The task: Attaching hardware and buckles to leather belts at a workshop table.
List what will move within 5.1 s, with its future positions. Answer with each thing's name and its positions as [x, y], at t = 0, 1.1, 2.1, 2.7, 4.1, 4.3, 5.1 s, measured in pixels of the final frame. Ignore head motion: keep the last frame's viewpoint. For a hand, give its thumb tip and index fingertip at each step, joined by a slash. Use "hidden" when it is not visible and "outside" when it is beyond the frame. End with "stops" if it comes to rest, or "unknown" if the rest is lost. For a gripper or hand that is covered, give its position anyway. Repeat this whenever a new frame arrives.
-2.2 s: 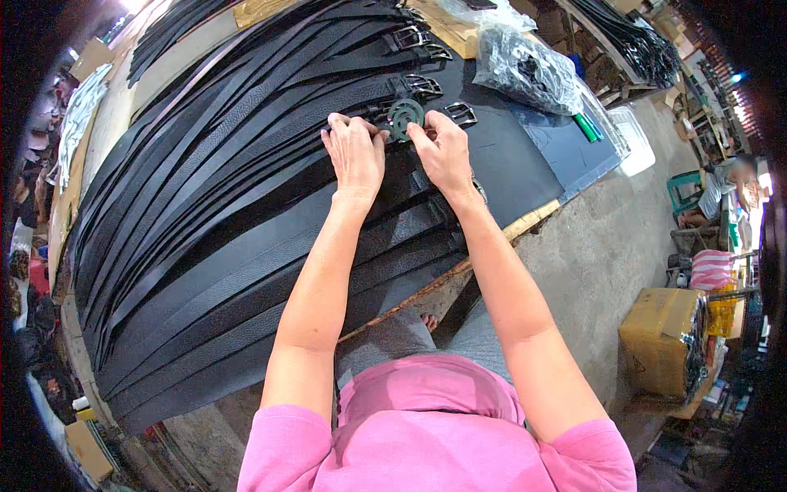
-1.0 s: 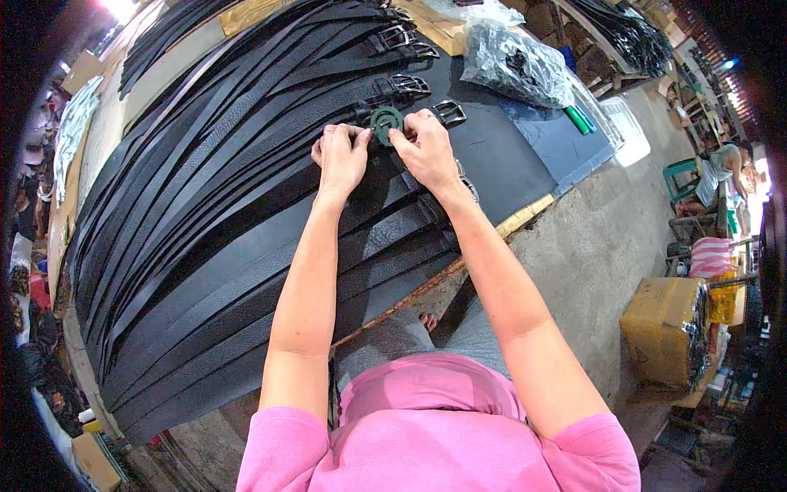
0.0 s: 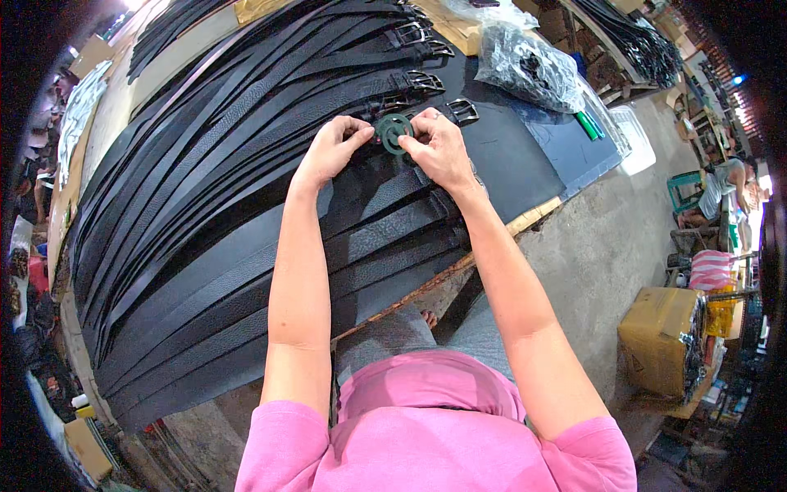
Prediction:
green spiral coil: [393, 132] hidden hidden hidden [599, 189] [602, 189] [498, 118]
black leather belt with buckle: [231, 194] [189, 278] hidden [169, 248] [290, 296] stops
black leather belt with buckle: [248, 231] [248, 231] [248, 231] [248, 231] [258, 172] [257, 183] [258, 195]
left hand: [374, 131]/[369, 131] [386, 174]/[383, 170] unknown
right hand: [404, 140]/[415, 139] [501, 57]/[480, 60] [663, 67]/[646, 37] [512, 73]/[481, 82] [608, 192]/[599, 193] [609, 183]/[600, 186] [503, 128]/[499, 140]

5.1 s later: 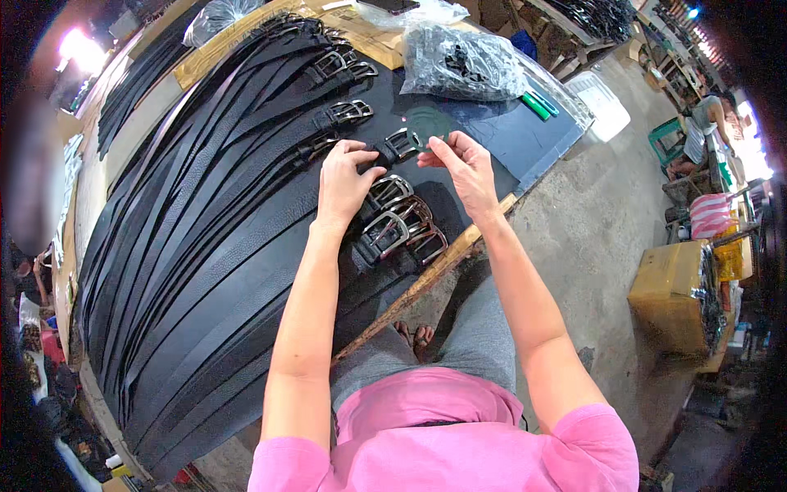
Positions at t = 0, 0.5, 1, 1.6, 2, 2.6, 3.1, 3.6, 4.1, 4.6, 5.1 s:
green spiral coil: [427, 130] [411, 148] [425, 142] [436, 124] [426, 129] [410, 138] [398, 137] [398, 138] [401, 139] [401, 139] [418, 147]
black leather belt with buckle: [234, 250] [239, 246] [249, 233] [267, 240] [290, 237] [274, 228] [249, 235] [248, 238] [248, 239] [248, 239] [257, 232]
left hand: [381, 168]/[373, 154] [379, 164]/[374, 160] [392, 161]/[384, 142] [397, 151]/[374, 146] [381, 136]/[369, 139] [375, 136]/[360, 143] [377, 135]/[364, 141] [379, 135]/[365, 140] [379, 134]/[365, 141] [381, 134]/[367, 141] [374, 142]/[365, 146]
right hand: [433, 140]/[433, 153] [424, 154]/[435, 168] [434, 145]/[442, 158] [445, 132]/[441, 142] [436, 137]/[438, 150] [421, 142]/[433, 150] [406, 139]/[420, 144] [405, 139]/[420, 143] [413, 143]/[426, 145] [411, 142]/[425, 144] [429, 147]/[444, 156]

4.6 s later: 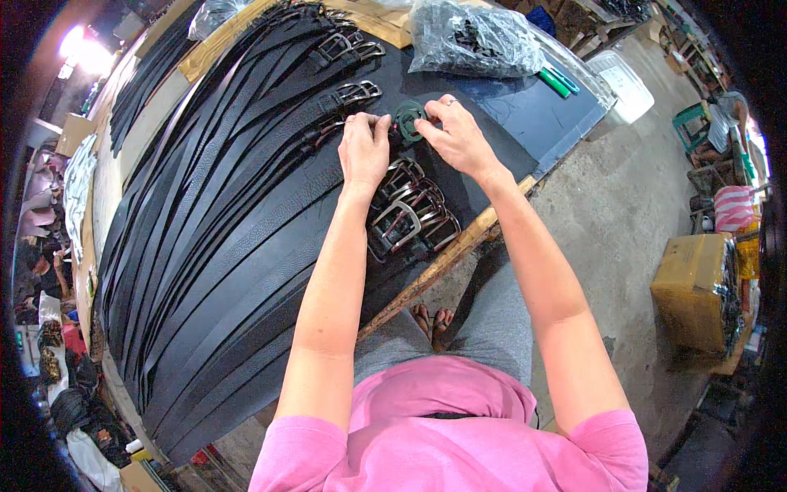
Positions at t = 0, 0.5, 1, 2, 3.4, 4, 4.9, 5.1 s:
green spiral coil: [409, 121] [428, 128] [436, 114] [419, 125] [417, 133] [422, 128] [430, 121] [445, 117]
left hand: [389, 116]/[376, 123] [382, 124]/[373, 129] [400, 147]/[393, 129] [392, 134]/[383, 132] [375, 141]/[374, 141] [391, 147]/[383, 139] [376, 134]/[376, 132] [390, 129]/[392, 123]
right hand: [420, 123]/[435, 124] [439, 127]/[456, 137] [446, 118]/[456, 133] [430, 132]/[439, 136] [428, 138]/[435, 134] [434, 135]/[441, 130] [441, 127]/[451, 131] [448, 124]/[457, 132]

